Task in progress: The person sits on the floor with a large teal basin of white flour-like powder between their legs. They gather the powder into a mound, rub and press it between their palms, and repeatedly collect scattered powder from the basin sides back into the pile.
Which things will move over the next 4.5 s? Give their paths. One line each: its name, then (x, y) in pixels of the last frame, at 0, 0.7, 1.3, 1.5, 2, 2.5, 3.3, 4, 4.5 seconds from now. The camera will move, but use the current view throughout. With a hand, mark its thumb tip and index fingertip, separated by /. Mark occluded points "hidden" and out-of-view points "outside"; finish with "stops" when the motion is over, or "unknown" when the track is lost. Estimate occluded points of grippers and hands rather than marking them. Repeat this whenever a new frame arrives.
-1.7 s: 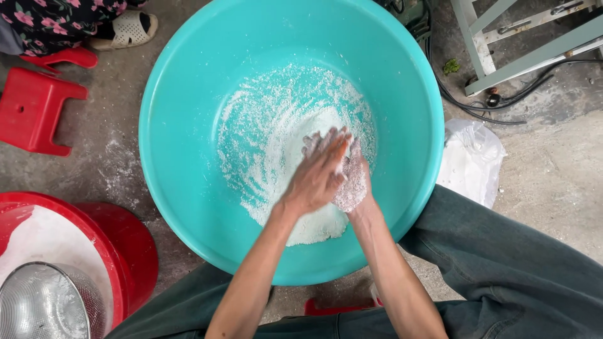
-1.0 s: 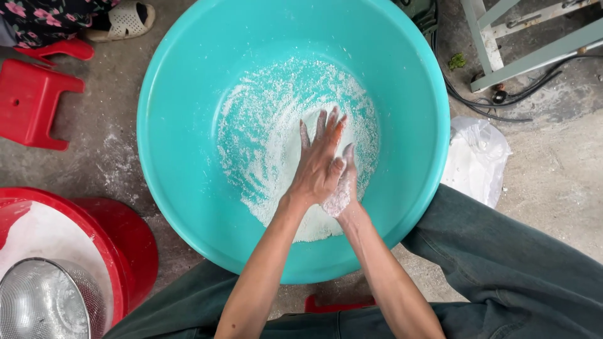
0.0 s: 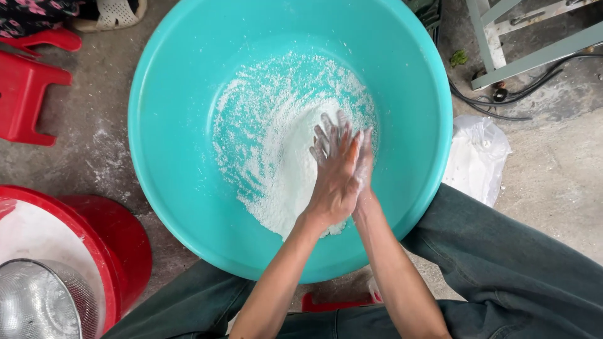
left hand: (358, 175)/(356, 132) (360, 159)/(365, 118) (357, 153)/(342, 124) (339, 134)/(337, 109) (277, 160)/(275, 149) (285, 221)/(281, 205) (300, 159)/(311, 144) (331, 173)/(321, 141) (317, 157)/(316, 133)
right hand: (369, 134)/(338, 112) (359, 141)/(332, 120) (379, 129)/(350, 114) (345, 143)/(323, 134) (349, 168)/(360, 147) (346, 212)/(350, 200) (330, 157)/(317, 152) (353, 140)/(327, 131) (344, 146)/(338, 128)

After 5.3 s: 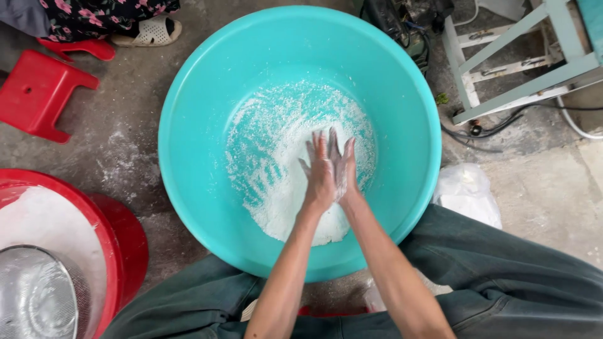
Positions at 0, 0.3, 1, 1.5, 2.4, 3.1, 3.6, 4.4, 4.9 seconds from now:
mound of white powder: (306, 182) (307, 186) (310, 186) (313, 195) (321, 185) (306, 183) (318, 184) (309, 174) (316, 172)
left hand: (328, 157)/(321, 133) (324, 158)/(318, 139) (329, 153)/(326, 140) (323, 137)/(320, 132) (278, 156)/(276, 150) (280, 225)/(265, 214) (297, 168)/(300, 159) (331, 158)/(323, 137) (359, 173)/(355, 139)
right hand: (353, 139)/(328, 128) (329, 155)/(317, 146) (327, 129)/(318, 131) (317, 149)/(317, 131) (362, 174)/(373, 153) (336, 222)/(337, 216) (358, 159)/(335, 160) (350, 140)/(320, 137) (363, 144)/(336, 139)

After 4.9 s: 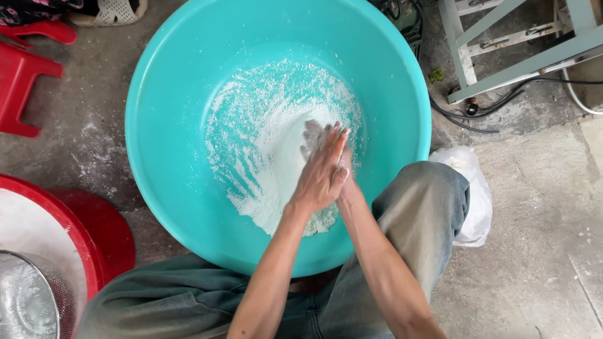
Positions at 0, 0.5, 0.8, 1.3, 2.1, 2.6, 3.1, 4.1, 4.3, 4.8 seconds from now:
mound of white powder: (294, 169) (305, 168) (304, 169) (302, 170) (303, 185) (304, 203) (304, 203) (318, 180) (316, 171) (310, 177)
left hand: (345, 166)/(341, 129) (324, 142)/(320, 108) (336, 150)/(330, 115) (302, 125)/(293, 102) (274, 139)/(269, 122) (260, 113)/(286, 107) (274, 146)/(273, 136) (276, 198)/(256, 187) (293, 201)/(282, 198) (292, 171)/(288, 170)
right hand: (354, 132)/(326, 127) (335, 132)/(310, 121) (341, 135)/(318, 119) (324, 138)/(297, 132) (282, 152)/(276, 140) (319, 81)/(332, 44) (414, 92)/(403, 53) (353, 195)/(365, 166) (339, 201)/(347, 177) (341, 167)/(343, 166)

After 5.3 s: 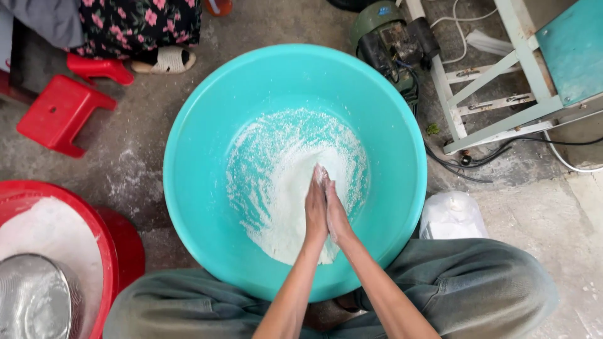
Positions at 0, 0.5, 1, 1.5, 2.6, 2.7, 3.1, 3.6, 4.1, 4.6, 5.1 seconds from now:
left hand: (315, 184)/(318, 169) (341, 200)/(328, 175) (355, 200)/(358, 165) (351, 186)/(349, 156) (288, 167)/(282, 156) (282, 171)/(280, 158) (278, 238)/(273, 219) (295, 204)/(295, 210) (321, 196)/(330, 187) (342, 189)/(335, 167) (342, 189)/(338, 160)
right hand: (329, 182)/(321, 172) (353, 178)/(324, 170) (356, 194)/(353, 170) (342, 185)/(333, 171) (347, 185)/(357, 181) (334, 206)/(349, 195) (325, 248)/(330, 229) (325, 198)/(318, 207) (346, 188)/(325, 184) (355, 187)/(333, 182) (355, 187)/(330, 179)

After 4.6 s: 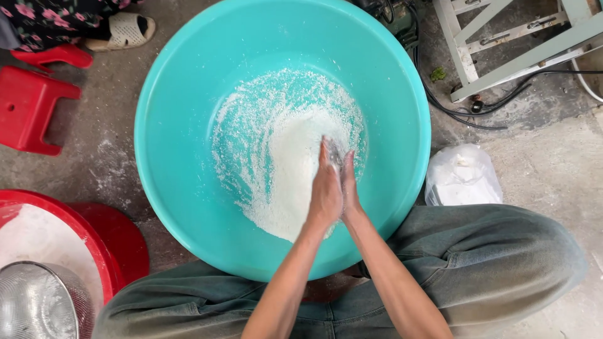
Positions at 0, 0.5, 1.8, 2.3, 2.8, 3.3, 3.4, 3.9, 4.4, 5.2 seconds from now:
left hand: (332, 163)/(324, 136) (332, 163)/(327, 128) (336, 176)/(331, 137) (310, 167)/(298, 143) (288, 214)/(274, 207) (281, 173)/(288, 176) (284, 168)/(295, 164) (333, 176)/(324, 148) (345, 169)/(339, 134) (346, 182)/(345, 139)
right hand: (351, 155)/(328, 150) (350, 156)/(323, 147) (357, 152)/(320, 140) (368, 140)/(332, 133) (329, 214)/(335, 205) (309, 180)/(311, 187) (319, 159)/(315, 174) (347, 154)/(322, 148) (347, 154)/(329, 138) (341, 165)/(336, 143)

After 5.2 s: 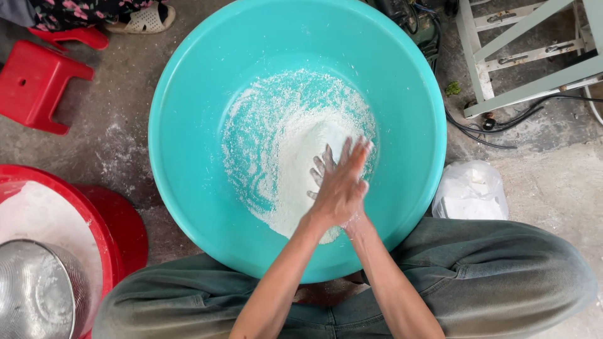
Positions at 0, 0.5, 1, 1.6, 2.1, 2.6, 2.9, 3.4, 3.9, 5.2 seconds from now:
left hand: (368, 183)/(368, 142) (344, 164)/(340, 132) (312, 152)/(308, 133) (286, 189)/(283, 173) (286, 217)/(276, 213) (313, 169)/(323, 154) (361, 197)/(361, 169) (364, 184)/(365, 150) (363, 183)/(371, 156) (346, 172)/(344, 134)
right hand: (360, 167)/(354, 145) (360, 159)/(324, 148) (383, 137)/(354, 130) (346, 209)/(355, 185) (332, 219)/(338, 208) (361, 167)/(332, 154) (369, 160)/(336, 152) (352, 172)/(342, 155) (348, 171)/(331, 158) (356, 170)/(324, 160)

